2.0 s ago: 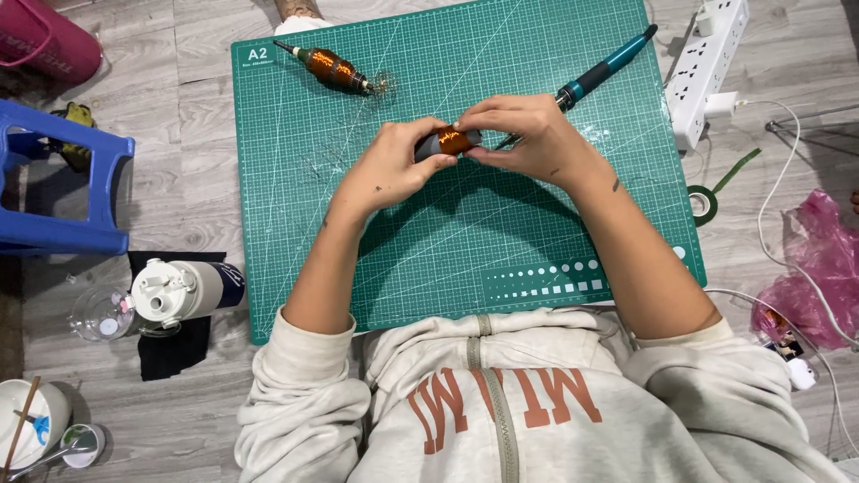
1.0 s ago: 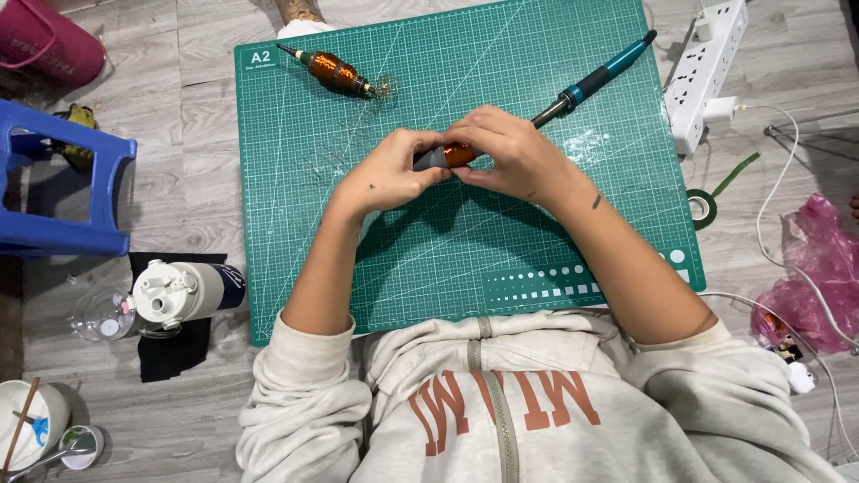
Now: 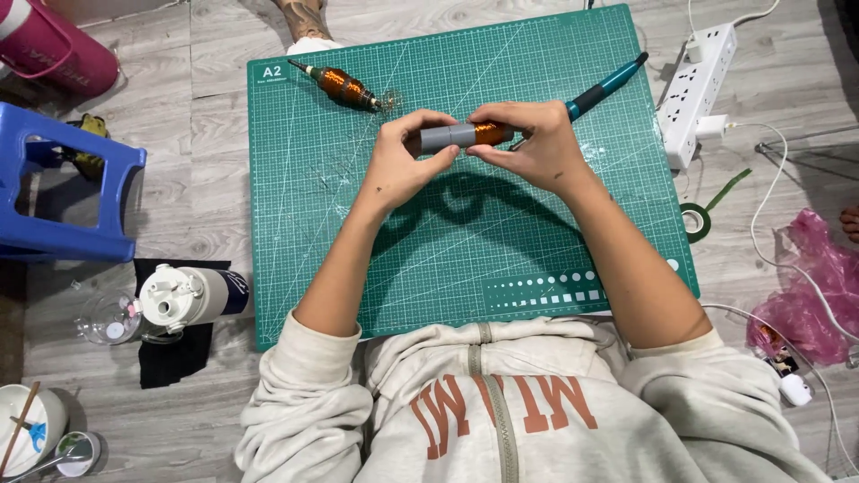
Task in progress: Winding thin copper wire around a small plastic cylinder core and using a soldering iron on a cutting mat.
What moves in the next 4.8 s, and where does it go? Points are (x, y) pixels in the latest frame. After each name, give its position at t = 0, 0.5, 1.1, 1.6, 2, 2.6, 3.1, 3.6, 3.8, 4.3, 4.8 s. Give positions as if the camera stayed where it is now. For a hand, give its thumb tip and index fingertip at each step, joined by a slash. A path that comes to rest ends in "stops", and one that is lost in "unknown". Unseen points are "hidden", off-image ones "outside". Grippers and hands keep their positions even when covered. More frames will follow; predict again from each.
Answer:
grey plastic cylinder wound with copper wire: (464, 136) (480, 115) (479, 117) (474, 142) (465, 143) (443, 115) (423, 105) (426, 121) (425, 122) (438, 127) (418, 117)
left hand: (454, 154)/(457, 124) (426, 127)/(421, 108) (429, 128)/(438, 81) (478, 164)/(468, 124) (477, 155)/(466, 115) (443, 119)/(452, 101) (439, 114)/(439, 111) (447, 135)/(439, 113) (450, 135)/(446, 129) (460, 137)/(456, 137) (446, 119)/(447, 123)
right hand: (471, 146)/(472, 118) (481, 129)/(487, 98) (482, 134)/(487, 101) (476, 158)/(482, 114) (462, 155)/(471, 125) (466, 137)/(460, 120) (466, 133)/(458, 129) (464, 133)/(460, 133) (465, 133)/(459, 135) (467, 142)/(463, 142) (487, 128)/(470, 110)

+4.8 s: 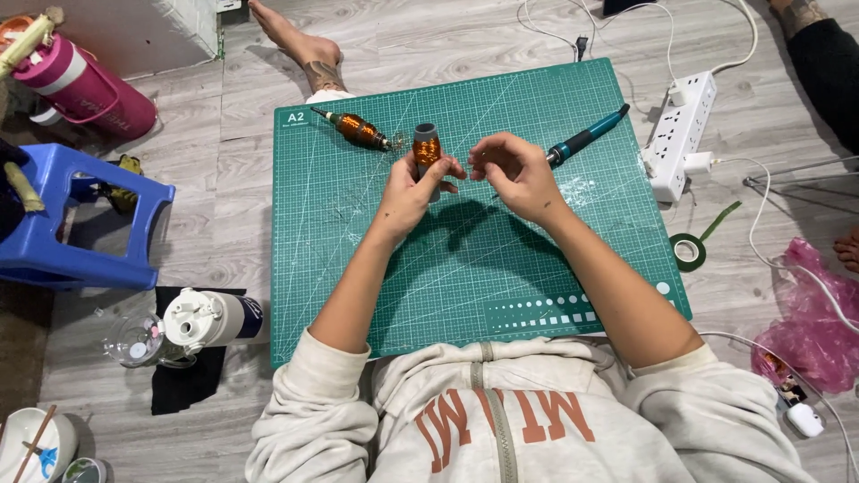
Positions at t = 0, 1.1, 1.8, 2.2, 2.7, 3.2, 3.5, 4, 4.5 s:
grey plastic cylinder wound with copper wire: (427, 156) (446, 170) (441, 168) (443, 170) (445, 167) (444, 167) (445, 170) (445, 170) (440, 165)
left hand: (452, 157)/(452, 161) (461, 165)/(463, 169) (457, 164)/(459, 167) (461, 167)/(461, 171) (464, 168)/(465, 172) (464, 171)/(464, 172) (465, 170)/(463, 169) (468, 174)/(467, 174) (464, 167)/(462, 173)
right hand: (488, 165)/(473, 150) (487, 158)/(483, 145) (495, 139)/(491, 139) (496, 140)/(494, 137) (493, 141)/(493, 139) (484, 155)/(484, 149) (478, 164)/(479, 159) (477, 172)/(479, 158) (477, 180)/(478, 172)

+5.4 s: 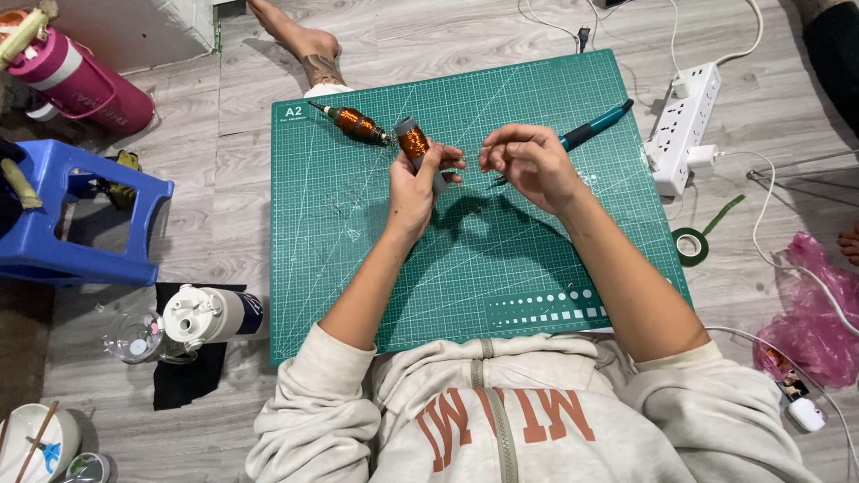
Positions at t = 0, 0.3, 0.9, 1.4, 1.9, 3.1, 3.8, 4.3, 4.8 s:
grey plastic cylinder wound with copper wire: (420, 152) (422, 153) (419, 150) (415, 147) (404, 137) (429, 149) (434, 156) (425, 158) (461, 191)
left hand: (437, 143)/(435, 146) (438, 146)/(437, 148) (435, 142)/(433, 144) (431, 139)/(429, 141) (426, 135)/(426, 139) (453, 158)/(447, 161) (449, 175)/(447, 173) (434, 170)/(417, 144) (448, 207)/(453, 177)
right hand: (505, 145)/(485, 139) (485, 166)/(482, 143) (484, 158)/(484, 158) (477, 160)/(478, 156) (485, 157)/(483, 160) (471, 177)/(468, 174) (476, 183)/(462, 154) (475, 185)/(468, 183) (474, 162)/(473, 159)

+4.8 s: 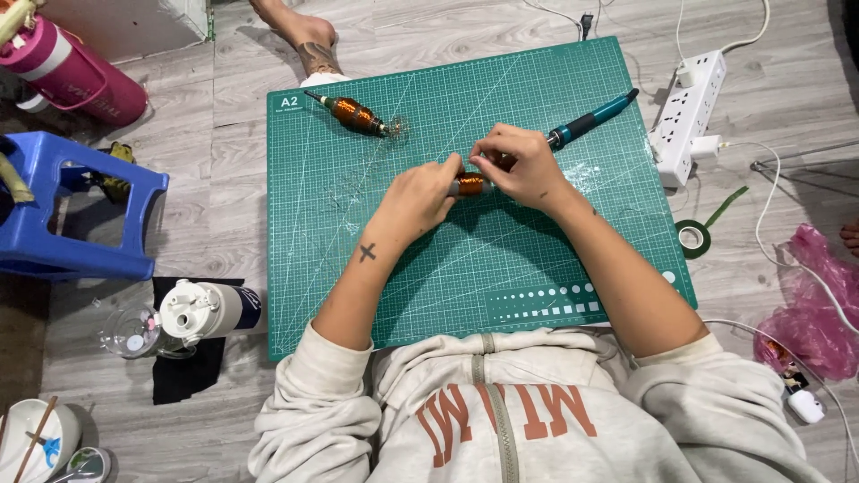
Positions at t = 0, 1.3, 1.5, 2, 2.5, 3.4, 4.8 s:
grey plastic cylinder wound with copper wire: (460, 185) (449, 162) (447, 158) (443, 154) stops
left hand: (448, 201)/(452, 171) (462, 182)/(464, 161) (464, 174)/(461, 155) (458, 150)/(462, 151) stops
right hand: (474, 156)/(473, 153) (467, 168)/(468, 162) (469, 163)/(469, 155) (484, 148)/(478, 142) (485, 148)/(476, 136) (473, 160)/(468, 129) (476, 162)/(467, 137)

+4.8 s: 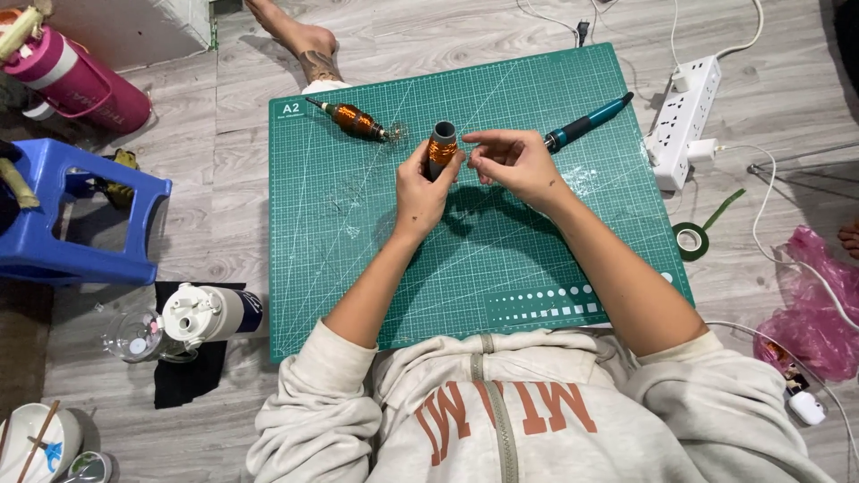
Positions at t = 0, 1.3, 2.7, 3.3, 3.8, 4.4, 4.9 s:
right hand: (475, 164)/(466, 139) (481, 154)/(478, 150) (484, 153)/(486, 156) (486, 148)/(486, 146) (482, 148)/(480, 144) (483, 149)/(480, 138) (476, 162)/(474, 152)

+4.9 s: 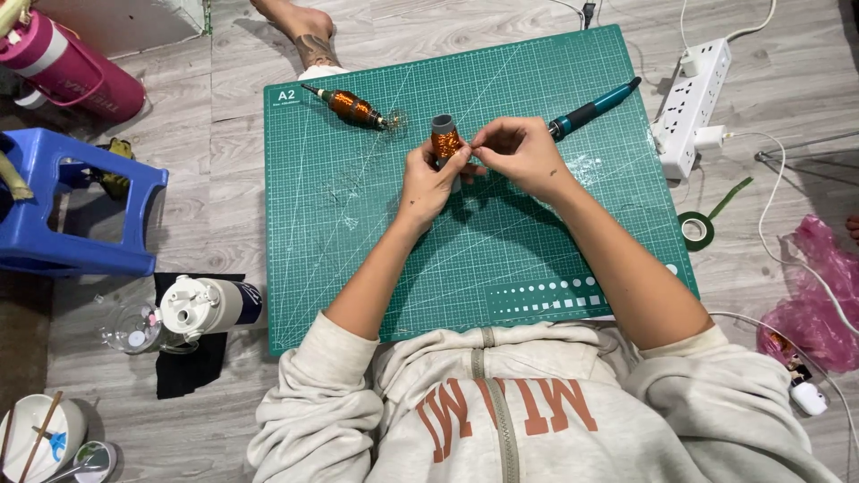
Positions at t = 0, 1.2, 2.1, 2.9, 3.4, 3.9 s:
grey plastic cylinder wound with copper wire: (448, 149) (441, 146) (428, 141) (435, 144) (422, 138) (430, 138)
left hand: (469, 148)/(469, 146) (459, 145)/(462, 144) (446, 132)/(447, 130) (455, 139)/(456, 141) (441, 133)/(441, 133) (453, 133)/(453, 132)
right hand: (476, 154)/(473, 143) (479, 146)/(474, 125) (476, 146)/(471, 142) (570, 138)/(557, 124) (570, 137)/(563, 129) (559, 134)/(555, 131)

